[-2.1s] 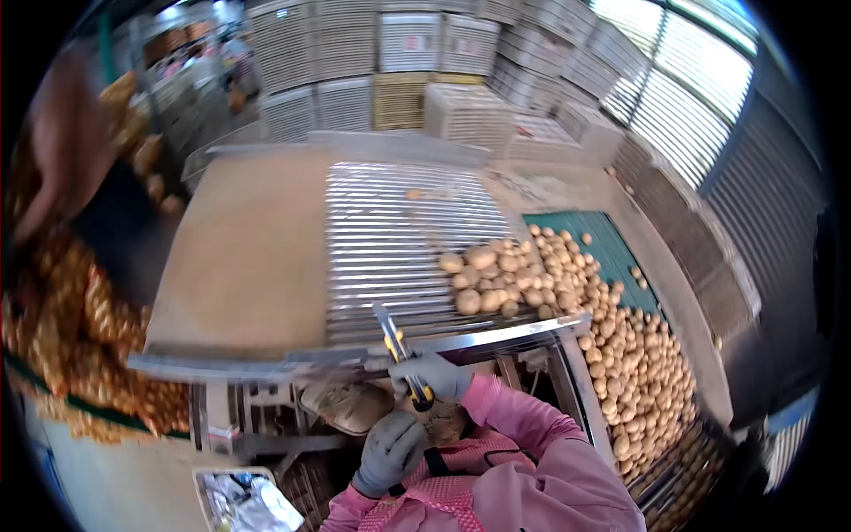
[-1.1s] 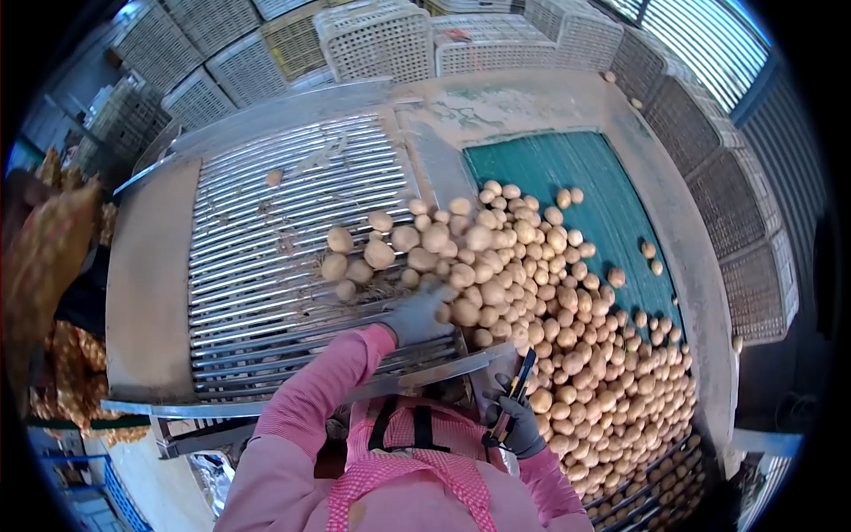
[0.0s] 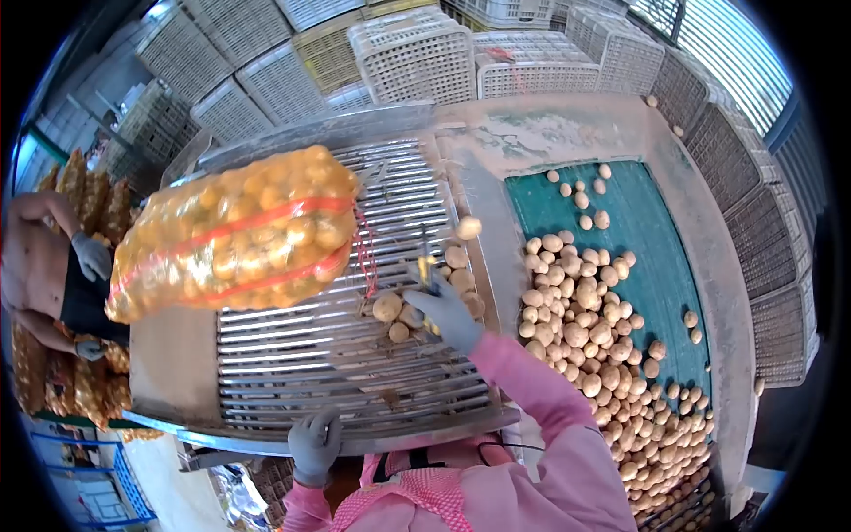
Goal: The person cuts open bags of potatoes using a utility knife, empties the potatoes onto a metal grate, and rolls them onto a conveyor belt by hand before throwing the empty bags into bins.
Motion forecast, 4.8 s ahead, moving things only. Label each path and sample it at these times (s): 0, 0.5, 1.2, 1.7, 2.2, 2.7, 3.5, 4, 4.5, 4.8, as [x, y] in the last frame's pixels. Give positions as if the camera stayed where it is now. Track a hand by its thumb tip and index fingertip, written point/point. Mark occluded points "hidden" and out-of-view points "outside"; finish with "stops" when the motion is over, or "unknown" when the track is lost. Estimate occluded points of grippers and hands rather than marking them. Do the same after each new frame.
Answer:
yellow and black utility knife: [427, 273] [407, 216] [420, 219] [401, 197] [385, 190] [365, 195] [481, 176] [401, 250] [351, 212] [401, 263]
orange mesh potato sack with red stripes: [237, 233] [237, 233] [239, 241] [240, 246] [242, 240] [246, 231] [256, 229] [253, 234] [256, 233] [261, 231]
red tie string: [364, 250] [364, 250] [371, 268] [349, 247] [353, 241] [354, 231] [370, 252] [362, 273] [363, 286] [367, 273]
left hand: [337, 421]/[336, 416] [322, 379]/[326, 372] [374, 208]/[380, 208] [378, 229]/[370, 236] [375, 226]/[369, 230] [374, 220]/[370, 223] [369, 268]/[371, 256] [362, 303]/[358, 299] [363, 312]/[362, 306] [373, 304]/[370, 300]
right hand: [410, 296]/[410, 271] [398, 224]/[397, 229] [417, 234]/[411, 233] [407, 201]/[407, 193] [395, 189]/[396, 185] [376, 191]/[377, 189] [471, 183]/[472, 191] [402, 257]/[420, 262] [353, 217]/[373, 230] [405, 267]/[418, 272]

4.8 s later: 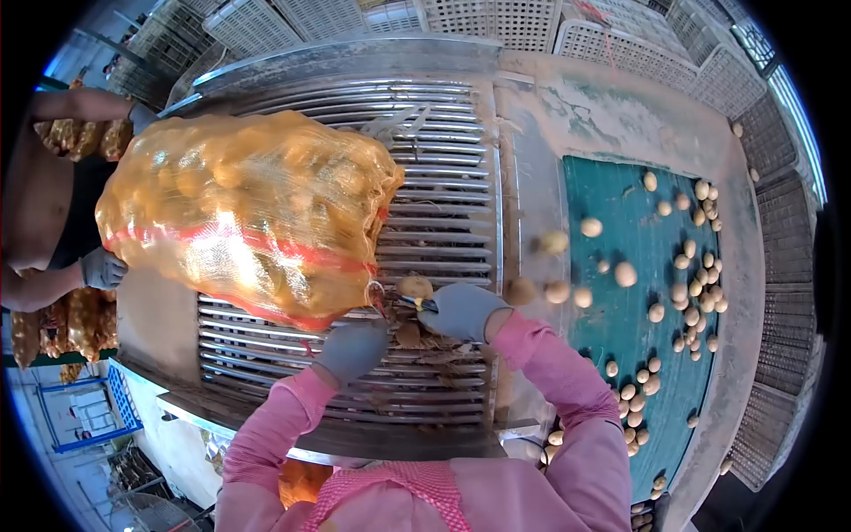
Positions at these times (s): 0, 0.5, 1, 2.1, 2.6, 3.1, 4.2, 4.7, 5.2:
yellow and black utility knife: [422, 303] [391, 305] hidden [433, 388] [368, 340] [358, 416] [355, 348] [348, 362] [519, 320]
orange mesh potato sack with red stripes: [250, 215] [232, 223] [225, 259] [148, 332] [148, 332] [169, 361] [207, 318] [209, 313] [123, 410]
red tie string: [376, 299] [368, 303] hidden [271, 428] [271, 428] [338, 419] [332, 381] [329, 404] [404, 429]
left hand: [376, 337]/[374, 331] [368, 341]/[367, 334] [345, 357]/[343, 349] [271, 429]/[273, 406] [228, 423]/[219, 397] [339, 381]/[353, 378] [358, 404]/[356, 400] [358, 434]/[356, 418] [389, 441]/[385, 431]
right hand: [424, 316]/[440, 315] [403, 317]/[413, 305] [398, 340]/[412, 334] [421, 412]/[437, 414] [348, 343]/[355, 343] [350, 433]/[353, 418] [373, 351]/[378, 350] [356, 368]/[370, 357] [502, 341]/[513, 331]

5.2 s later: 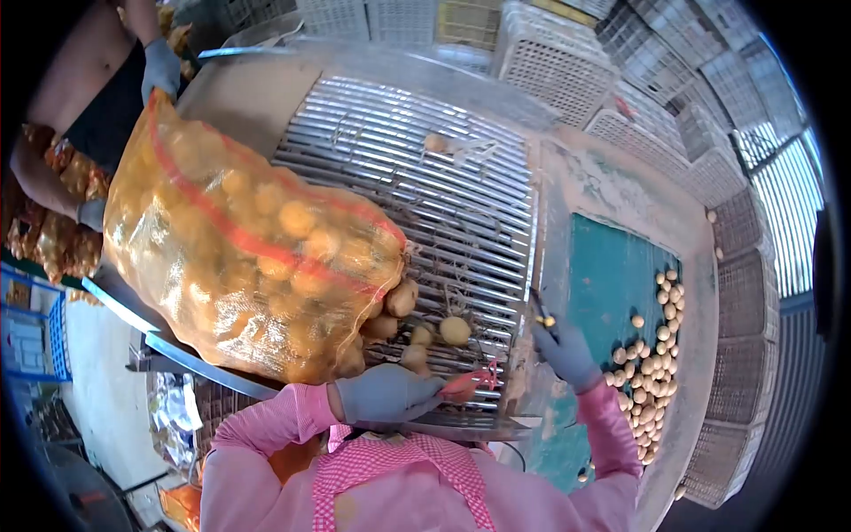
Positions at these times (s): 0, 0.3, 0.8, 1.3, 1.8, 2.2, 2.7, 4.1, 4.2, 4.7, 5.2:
yellow and black utility knife: [545, 318] [497, 398] outside [165, 437] [184, 435] [184, 435] [193, 440] [401, 441] [420, 449] [474, 448] [404, 377]
orange mesh potato sack with red stripes: [250, 246] [250, 246] [250, 246] [250, 246] [250, 246] [250, 246] [250, 246] [250, 246] [250, 246] [250, 201] [240, 180]
red tie string: [468, 383] [355, 356] [162, 428] [117, 442] [152, 524] hidden hidden hidden hidden hidden hidden
left hand: [431, 406]/[425, 399] [364, 397]/[383, 389] [201, 448]/[213, 439] [141, 444]/[143, 440] [168, 523]/[169, 522] [171, 500]/[171, 494] [284, 487]/[288, 487] [218, 303]/[163, 245] [241, 231]/[177, 192] [201, 254]/[188, 186] [175, 268]/[154, 216]
right hand: [532, 331]/[536, 329] [498, 420]/[475, 369] outside/[134, 515] [165, 445]/[169, 434] [184, 447]/[194, 437] [184, 445]/[192, 439] [187, 447]/[200, 441] [381, 457]/[372, 443] [401, 463]/[392, 448] [454, 463]/[449, 445] [385, 407]/[381, 393]

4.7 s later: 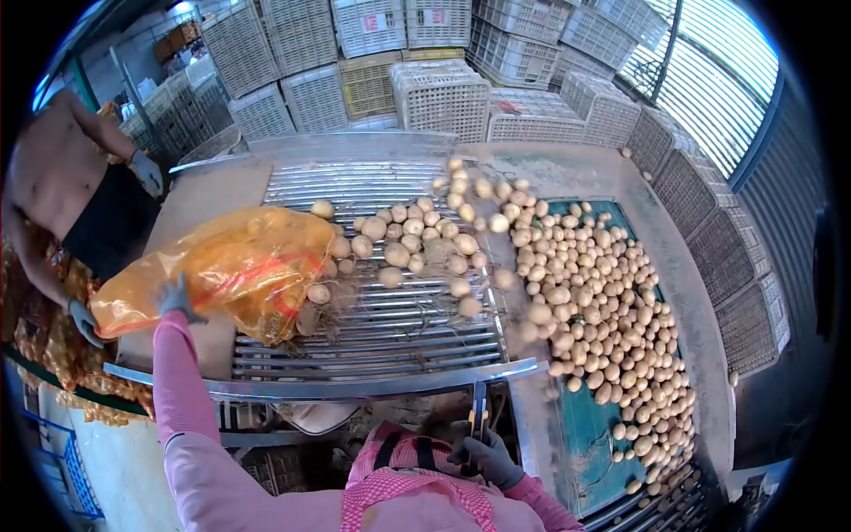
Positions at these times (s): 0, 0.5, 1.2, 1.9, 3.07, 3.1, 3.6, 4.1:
yellow and black utility knife: [479, 420] [385, 366] [366, 435] [230, 383] hidden hidden [367, 472] [313, 449]
orange mesh potato sack with red stripes: [233, 273] [222, 258] [238, 252] [213, 391] [337, 425] [333, 441] outside [350, 527]
left hand: [200, 322]/[181, 268] [180, 341]/[156, 296] [211, 269]/[213, 259] [246, 465]/[207, 449] [343, 450]/[319, 434] [342, 461]/[318, 448] outside outside
right hand: [464, 440]/[455, 428] [377, 397]/[372, 389] [342, 456]/[348, 436] [245, 417]/[229, 388] [385, 456]/[359, 449] [382, 468]/[356, 462] [386, 476]/[359, 470] [316, 463]/[313, 448]

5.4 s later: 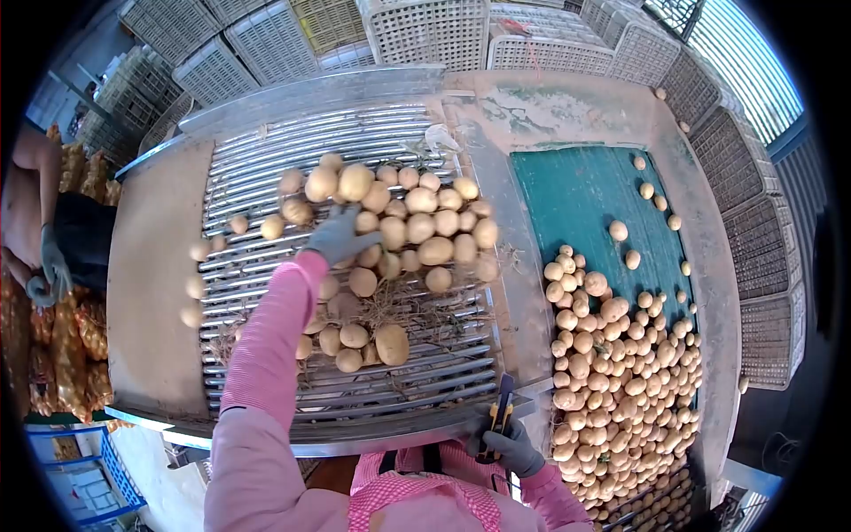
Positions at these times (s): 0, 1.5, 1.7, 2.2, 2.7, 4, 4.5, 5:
yellow and black utility knife: [501, 412] [505, 364] [502, 352] [493, 348] [487, 336] [475, 326] [472, 319] [478, 289]
clump of dry stems and roots: [419, 317] [419, 317] [419, 317] [419, 317] [419, 317] [419, 317] [419, 317] [467, 196]
left hand: [381, 237]/[357, 202] [365, 343]/[378, 308] [403, 383]/[423, 342] [332, 338]/[314, 297] [409, 255]/[400, 214] [431, 171]/[412, 152] [451, 124]/[433, 106] [426, 259]/[436, 244]
right hand: [487, 438]/[478, 407] [501, 375]/[494, 351] [494, 370]/[487, 346] [490, 369]/[476, 353] [485, 357]/[470, 339] [482, 338]/[462, 331] [478, 331]/[460, 324] [484, 298]/[468, 298]

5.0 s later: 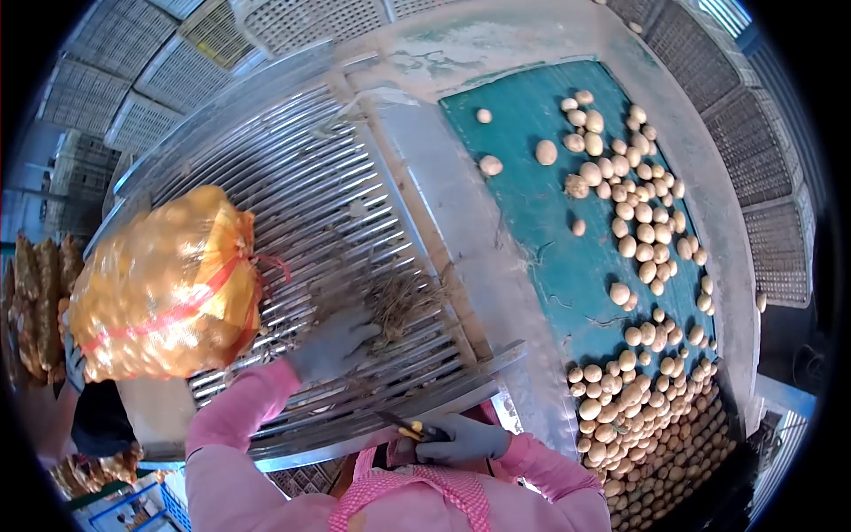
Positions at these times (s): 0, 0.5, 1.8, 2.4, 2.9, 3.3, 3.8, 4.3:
yellow and black utility knife: [415, 430] [411, 269] [288, 317] [183, 481] [258, 531] [266, 499] [290, 476] [341, 314]
clump of dry stems and roots: [379, 306] [353, 316] [295, 316] [194, 463] outside outside hidden hidden
left hand: [364, 351]/[374, 330] [314, 376]/[272, 321] [299, 369]/[260, 316] [213, 491]/[174, 475] outside outside [308, 518]/[301, 507] [272, 425]/[269, 393]
right hand: [418, 451]/[401, 440] [404, 285]/[411, 278] [296, 335]/[298, 324] [206, 498]/[205, 491] outside/[266, 531] [270, 507]/[266, 494] [286, 484]/[281, 466] [348, 350]/[342, 343]

